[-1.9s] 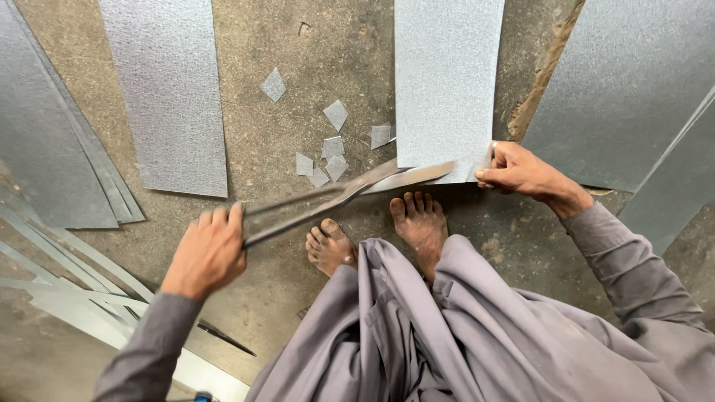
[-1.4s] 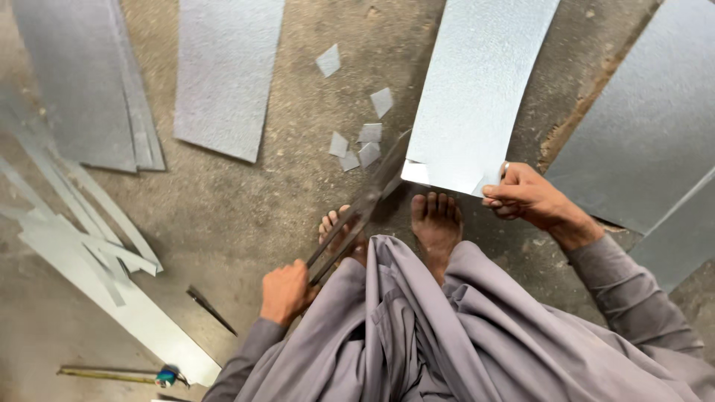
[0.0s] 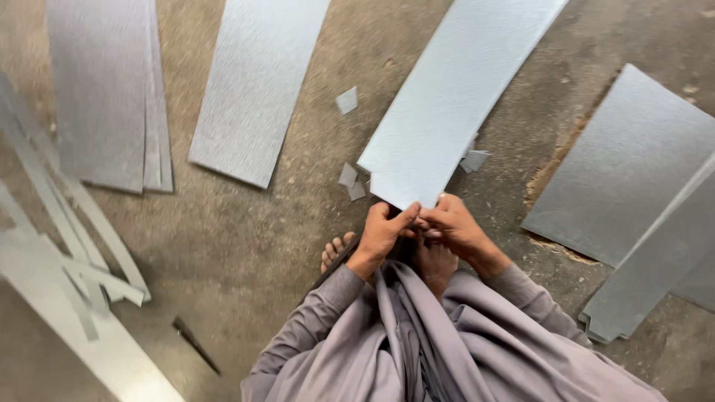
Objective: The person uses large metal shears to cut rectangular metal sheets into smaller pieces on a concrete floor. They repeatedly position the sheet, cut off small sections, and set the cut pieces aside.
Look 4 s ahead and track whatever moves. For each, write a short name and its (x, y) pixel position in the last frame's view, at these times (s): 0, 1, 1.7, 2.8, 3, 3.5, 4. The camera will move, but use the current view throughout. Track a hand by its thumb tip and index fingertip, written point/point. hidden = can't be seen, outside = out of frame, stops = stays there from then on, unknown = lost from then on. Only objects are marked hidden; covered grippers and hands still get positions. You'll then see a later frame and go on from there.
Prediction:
large metal shears: (344, 255) (344, 255) (344, 255) (344, 255) (344, 255) (344, 255) (362, 223)
long galvanized metal sheet: (464, 84) (637, 181) (570, 218) (559, 212) (567, 215) (571, 212) (562, 193)
left hand: (411, 201)/(416, 209) (393, 252)/(392, 252) (402, 204)/(393, 210) (390, 200)/(386, 192) (391, 204)/(386, 195) (363, 237)/(353, 213) (335, 292)/(335, 282)
right hand: (421, 209)/(424, 223) (530, 230)/(530, 240) (463, 234)/(484, 182) (450, 228)/(476, 149) (439, 183)/(469, 146) (439, 159)/(461, 141) (486, 114)/(512, 103)

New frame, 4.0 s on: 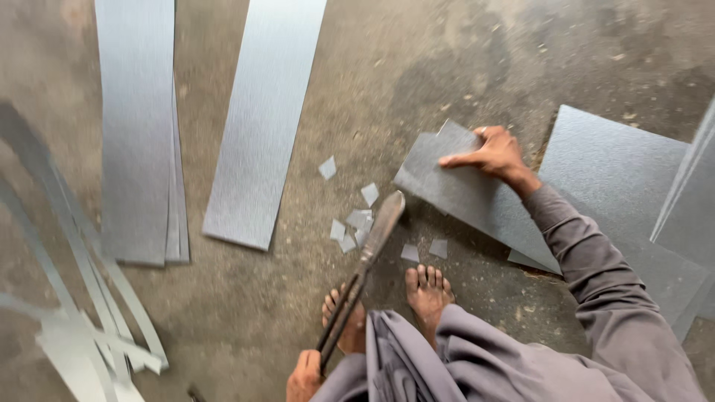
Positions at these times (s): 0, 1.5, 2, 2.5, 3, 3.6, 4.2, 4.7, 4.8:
large metal shears: (360, 277) (370, 257) (376, 254) (380, 252) (380, 250) (382, 250) (362, 276) (329, 276) (329, 276)
long galvanized metal sheet: (531, 223) (505, 236) (493, 228) (487, 237) (483, 235) (483, 237) (507, 231) (491, 256) (492, 257)
left hand: (340, 349)/(340, 339) (353, 348)/(340, 338) (351, 347)/(325, 341) (361, 347)/(331, 342) (356, 347)/(331, 340) (348, 343)/(334, 339) (319, 378)/(305, 360) (347, 270)/(345, 254) (363, 260)/(360, 239)
right hand: (444, 164)/(468, 152) (418, 185)/(433, 172) (415, 185)/(426, 173) (412, 193)/(419, 181) (411, 191)/(415, 179) (412, 193)/(418, 183) (439, 151)/(452, 150) (418, 210)/(431, 201) (417, 215)/(432, 204)

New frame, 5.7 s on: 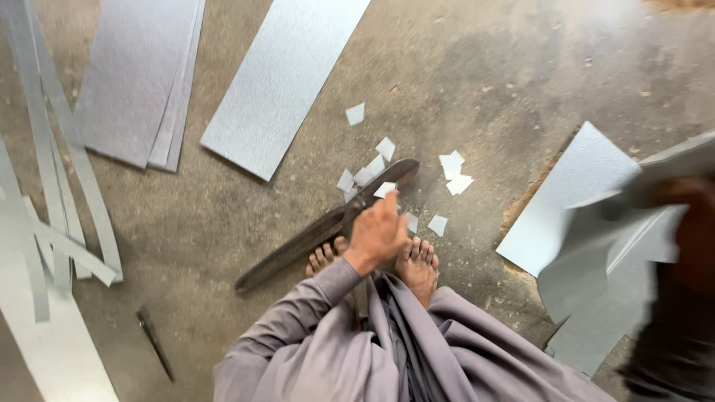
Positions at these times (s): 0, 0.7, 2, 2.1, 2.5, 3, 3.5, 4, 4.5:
long galvanized metal sheet: (614, 223) (636, 126) (575, 70) (533, 100) (457, 156) (490, 107) (467, 142) (457, 156) (454, 158)
left hand: (413, 217)/(400, 193) (448, 110)/(447, 101) (422, 182)/(428, 173) (408, 218)/(408, 209) (378, 255)/(377, 248) (414, 206)/(415, 200) (414, 206)/(407, 197) (400, 238)/(390, 199) (399, 239)/(389, 199)
right hand: (585, 174)/(604, 155) outside unknown

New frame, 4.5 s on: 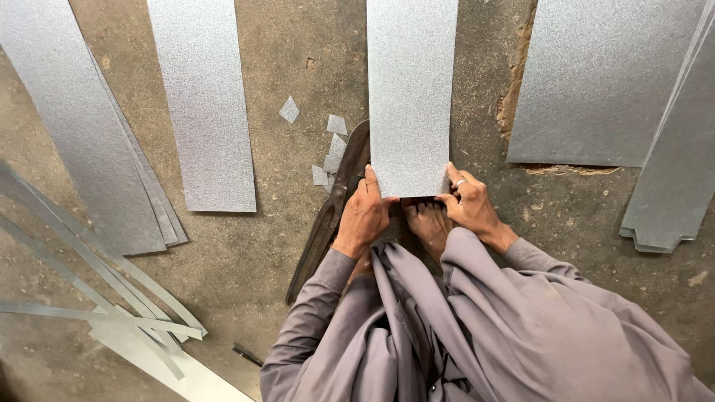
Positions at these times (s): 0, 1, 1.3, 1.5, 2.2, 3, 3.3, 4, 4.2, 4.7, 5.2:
large metal shears: (333, 208) (333, 208) (333, 208) (333, 208) (357, 240) (369, 205) (371, 203) (376, 201) (377, 198) (385, 190) (383, 187)
long galvanized metal sheet: (410, 85) (412, 111) (417, 114) (416, 112) (394, 50) (392, 66) (391, 69) (387, 62) (387, 55) (384, 55) (380, 48)
left hand: (395, 197)/(366, 165) (383, 200)/(368, 170) (378, 209)/(362, 179) (337, 250)/(322, 235) (343, 325)/(340, 318) (366, 293)/(364, 279) (364, 290)/(358, 275) (372, 290)/(353, 294) (377, 284)/(353, 294) (388, 286)/(359, 288) (381, 284)/(358, 287)
right hand: (440, 197)/(447, 161) (439, 184)/(440, 168) (435, 185)/(434, 169) (429, 181)/(432, 166) (393, 122)/(419, 116) (385, 153)/(402, 145) (387, 157)/(398, 146) (384, 155)/(398, 142) (387, 152)/(405, 145) (385, 159)/(396, 145) (378, 156)/(393, 144)

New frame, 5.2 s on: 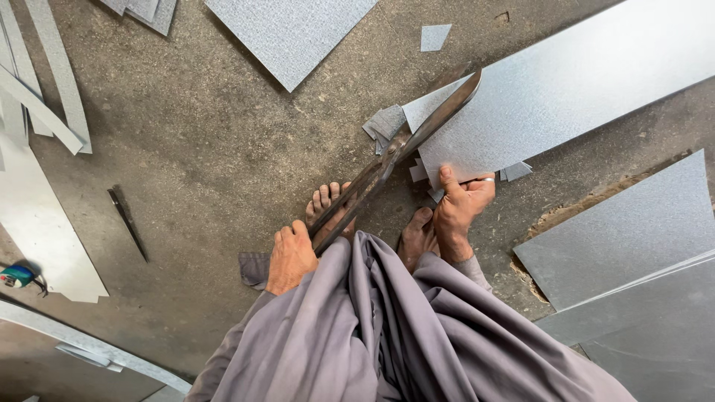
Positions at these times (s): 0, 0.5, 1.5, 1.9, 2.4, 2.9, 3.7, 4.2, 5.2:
large metal shears: (385, 164) (384, 163) (358, 197) (385, 211) (395, 207) (396, 207) (397, 204) (405, 208) (374, 209)
long galvanized metal sheet: (559, 87) (563, 88) (532, 112) (509, 142) (503, 144) (499, 147) (502, 145) (508, 145) (517, 145)
left hand: (327, 251)/(302, 235) (325, 245)/(300, 232) (288, 269)/(276, 243) (268, 263)/(278, 217) (277, 246)/(288, 200) (281, 248)/(288, 199) (282, 234)/(280, 212) (289, 239)/(287, 210) (244, 237)/(256, 197)
right hand: (446, 162)/(465, 165) (445, 162)/(460, 168) (451, 190)/(460, 198) (457, 209)/(450, 206) (457, 213)/(451, 211) (457, 214)/(450, 212) (459, 212)/(451, 208) (458, 213)/(450, 211) (474, 218)/(473, 214)

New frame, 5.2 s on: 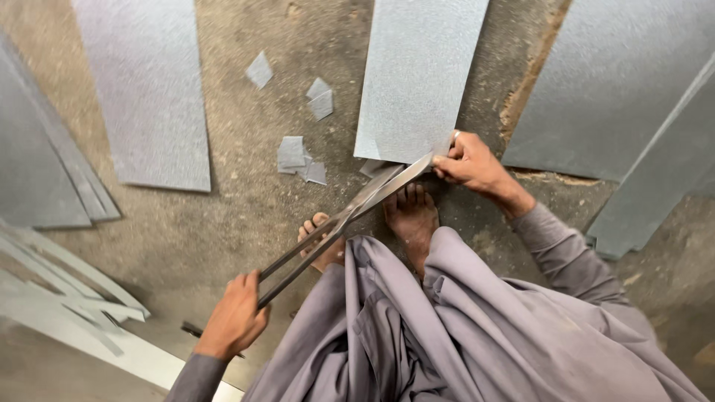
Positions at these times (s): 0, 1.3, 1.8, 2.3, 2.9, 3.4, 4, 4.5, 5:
large metal shears: (346, 216) (352, 177) (351, 182) (358, 176) (358, 178) (360, 178) (346, 191) (335, 226) (338, 214)
long galvanized metal sheet: (419, 69) (454, 96) (453, 100) (452, 94) (449, 97) (446, 98) (443, 95) (432, 88) (398, 61)
left hand: (266, 306)/(257, 270) (229, 207)/(229, 155) (214, 199)/(218, 177) (231, 196)/(227, 171) (234, 194)/(224, 174) (231, 198)/(226, 169) (225, 235)/(221, 209) (291, 304)/(270, 298) (319, 220)/(302, 203)
right hand: (434, 160)/(433, 156) (484, 168)/(503, 167) (483, 169)/(502, 168) (478, 167)/(499, 167) (476, 170)/(490, 168) (476, 174)/(483, 168) (472, 172)/(482, 172) (459, 182)/(479, 193) (409, 179)/(424, 196)

